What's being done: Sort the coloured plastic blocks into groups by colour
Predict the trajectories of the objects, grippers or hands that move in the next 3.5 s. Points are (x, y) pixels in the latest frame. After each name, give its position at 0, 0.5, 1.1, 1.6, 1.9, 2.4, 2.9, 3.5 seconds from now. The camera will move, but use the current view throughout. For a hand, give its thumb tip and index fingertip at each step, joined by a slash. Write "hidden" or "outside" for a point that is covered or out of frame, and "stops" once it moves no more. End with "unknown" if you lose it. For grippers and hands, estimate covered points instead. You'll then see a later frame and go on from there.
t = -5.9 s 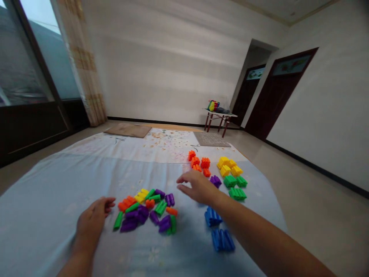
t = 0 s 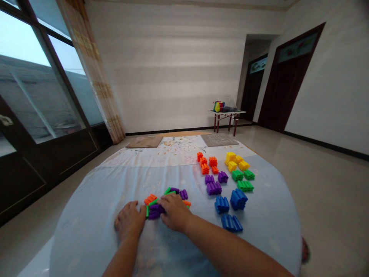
large purple ridged block: (161, 209) (169, 224) (172, 238) (172, 236) (181, 232) (180, 232) (183, 219) (184, 216)
right hand: (161, 217)/(157, 204) (164, 235)/(162, 217) (169, 259)/(168, 229) (167, 259)/(169, 227) (174, 251)/(176, 219) (177, 248)/(179, 222) (180, 235)/(182, 212) (182, 231)/(182, 213)

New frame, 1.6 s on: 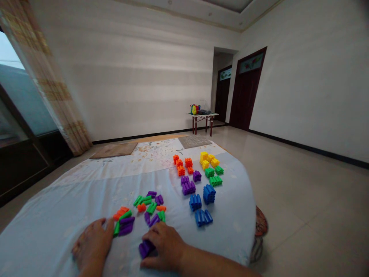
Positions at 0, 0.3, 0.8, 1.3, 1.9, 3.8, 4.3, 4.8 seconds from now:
large purple ridged block: (146, 248) (156, 240) (154, 241) (156, 226) (157, 224) (160, 220) (198, 171) (197, 173)
right hand: (140, 275)/(142, 239) (147, 264)/(150, 229) (151, 259)/(153, 231) (152, 244)/(155, 220) (154, 239)/(156, 221) (161, 235)/(159, 208) (199, 173)/(197, 167) (199, 175)/(196, 167)

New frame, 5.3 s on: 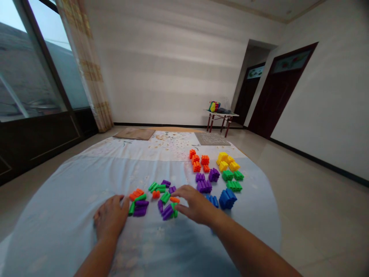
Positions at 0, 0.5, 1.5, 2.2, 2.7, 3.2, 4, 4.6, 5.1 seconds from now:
purple two-ridge block: (167, 212) (167, 219) (177, 209) (203, 180) (205, 184) stops
purple two-ridge block: (172, 190) (172, 190) (172, 190) (172, 190) (172, 190) (172, 193) (180, 196) (202, 173) (209, 177)
right hand: (175, 208)/(171, 198) (166, 231)/(165, 215) (180, 218)/(171, 201) (206, 186)/(199, 178) (170, 212)/(165, 204) (173, 199)/(168, 194) (182, 203)/(179, 192) (206, 180)/(199, 167) (213, 186)/(204, 176)

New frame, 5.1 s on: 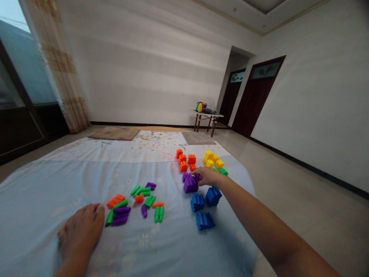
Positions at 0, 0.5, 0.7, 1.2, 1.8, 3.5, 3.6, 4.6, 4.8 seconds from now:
purple two-ridge block: hidden hidden hidden (121, 214) (139, 220) (161, 225) (161, 225) (189, 178) (189, 180)
purple two-ridge block: (119, 220) (119, 220) (119, 220) (118, 223) (132, 230) (135, 235) stops
right hand: (200, 185)/(191, 176) (191, 179)/(186, 172) (162, 205)/(157, 201) (120, 229)/(118, 212) (141, 226)/(138, 218) (155, 240)/(159, 222) (156, 238)/(160, 221) (194, 180)/(186, 174) (194, 183)/(186, 176)

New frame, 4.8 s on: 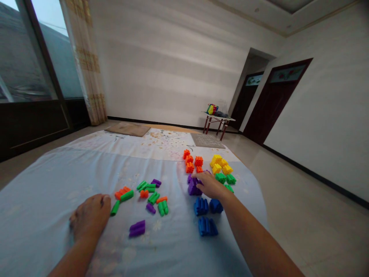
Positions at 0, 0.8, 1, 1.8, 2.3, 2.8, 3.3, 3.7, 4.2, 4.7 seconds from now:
purple two-ridge block: (137, 229) (137, 229) (137, 230) (151, 226) (205, 178) (204, 179) hidden hidden hidden hidden
right hand: (199, 186)/(191, 178) (140, 238)/(136, 222) (142, 237)/(136, 227) (152, 235)/(143, 221) (206, 184)/(199, 174) (203, 184)/(196, 173) (191, 189)/(185, 176) (150, 215)/(153, 209) (158, 194)/(155, 189) (164, 189)/(160, 181)

